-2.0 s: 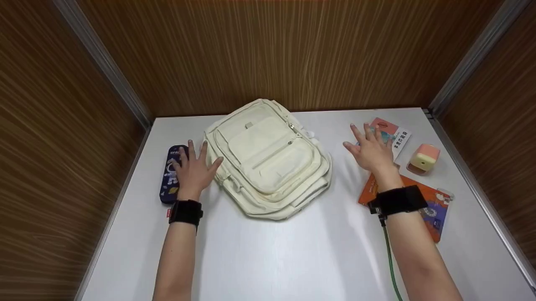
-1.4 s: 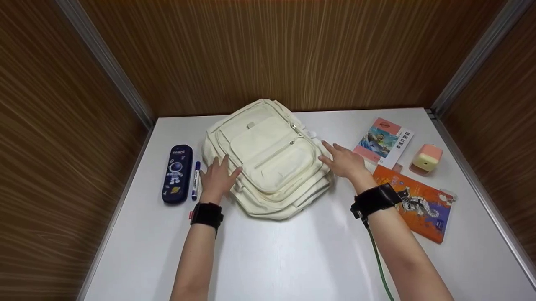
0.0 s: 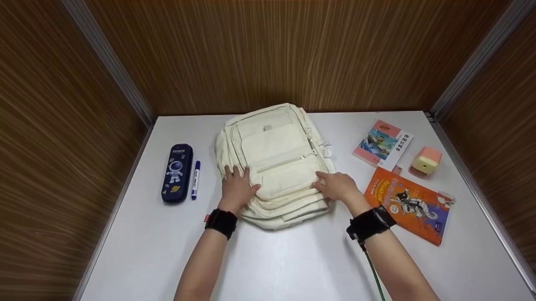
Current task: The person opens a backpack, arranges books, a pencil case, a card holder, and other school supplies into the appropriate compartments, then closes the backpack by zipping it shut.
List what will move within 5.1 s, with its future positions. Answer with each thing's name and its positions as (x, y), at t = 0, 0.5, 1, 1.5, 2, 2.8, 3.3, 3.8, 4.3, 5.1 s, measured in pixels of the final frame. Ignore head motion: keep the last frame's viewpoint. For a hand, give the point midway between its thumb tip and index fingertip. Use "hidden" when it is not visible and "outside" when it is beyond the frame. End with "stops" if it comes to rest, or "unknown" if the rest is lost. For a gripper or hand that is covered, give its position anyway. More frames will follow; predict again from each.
cream backpack: (275, 166) (279, 166) (282, 162) stops
left hand: (258, 173) (259, 170) (260, 162) (268, 168) (274, 175) stops
right hand: (318, 176) (317, 188) (314, 186) (315, 180) (336, 163) (343, 154) (341, 156) (339, 153) (337, 151) (346, 171)

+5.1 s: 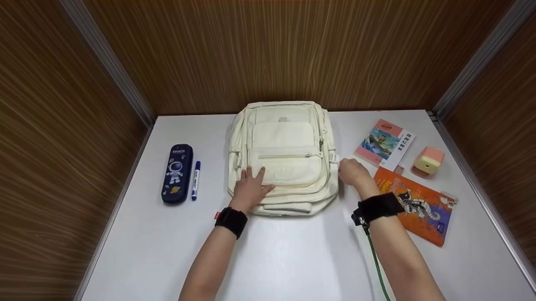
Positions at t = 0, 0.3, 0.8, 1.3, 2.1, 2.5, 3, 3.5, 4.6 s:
left hand: (275, 174) (274, 173) (274, 172) (274, 172) (291, 192) (298, 196) (298, 195) (288, 195) (266, 192)
right hand: (347, 171) (348, 183) (339, 198) (320, 201) (309, 201) (302, 199) (301, 186) (307, 184) (293, 184)

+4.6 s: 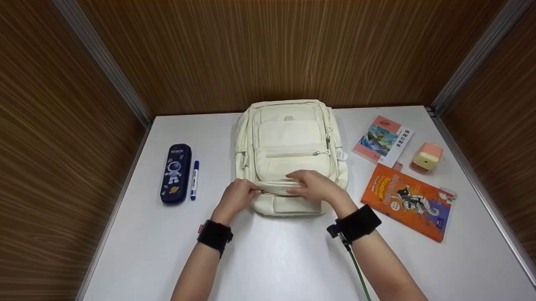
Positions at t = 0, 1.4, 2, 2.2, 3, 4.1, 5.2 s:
cream backpack: (290, 157) (292, 159) (293, 160) (293, 159) (292, 160) (293, 161) (290, 169)
left hand: (265, 190) (244, 191) (237, 184) (236, 180) (233, 162) (277, 185) (259, 160)
right hand: (292, 181) (288, 183) (289, 184) (289, 186) (290, 188) (292, 185) (325, 166)

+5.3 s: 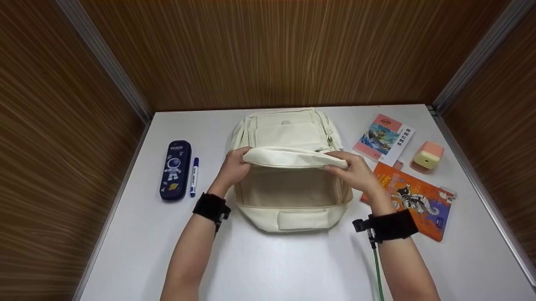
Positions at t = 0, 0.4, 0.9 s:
left hand: (258, 157) (261, 155) (264, 145)
right hand: (328, 160) (331, 142) (325, 137)

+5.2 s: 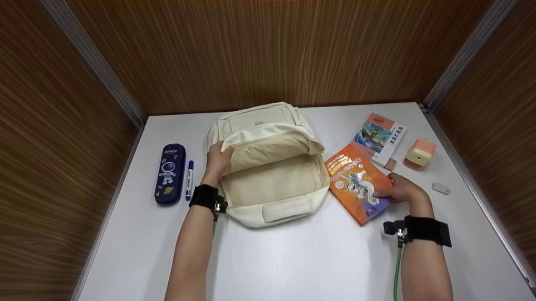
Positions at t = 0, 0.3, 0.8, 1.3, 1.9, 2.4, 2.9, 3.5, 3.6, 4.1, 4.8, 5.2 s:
orange book: (359, 182) (360, 182) (373, 174) (346, 168) (307, 161) (292, 167) (283, 160) (275, 157) stops
pink and white book: (377, 139) (377, 139) (377, 139) (377, 139) (377, 139) (377, 139) (377, 139) (377, 139) (377, 139) (378, 138) (373, 141) (368, 151)
left hand: (237, 143) (237, 143) (237, 135) (244, 124) (246, 121) (246, 123) (247, 124) (245, 125) stops
right hand: (381, 186) (384, 182) (402, 165) (380, 161) (334, 160) (322, 170) (316, 162) (312, 154) (321, 151) (354, 150) (355, 162) (355, 176)

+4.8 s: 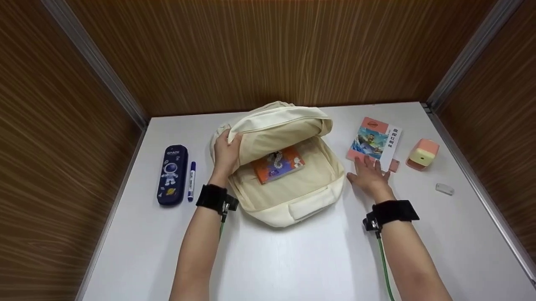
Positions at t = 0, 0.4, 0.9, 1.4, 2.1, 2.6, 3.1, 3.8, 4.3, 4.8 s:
pink and white book: (374, 143) (369, 153) (369, 165) (369, 167) (369, 166) (370, 166) (370, 163) (380, 157) (338, 166) (306, 170)
right hand: (357, 164) (356, 177) (365, 189) (388, 181) (387, 186) (388, 187) (387, 177) (408, 150) (371, 159) (339, 172)

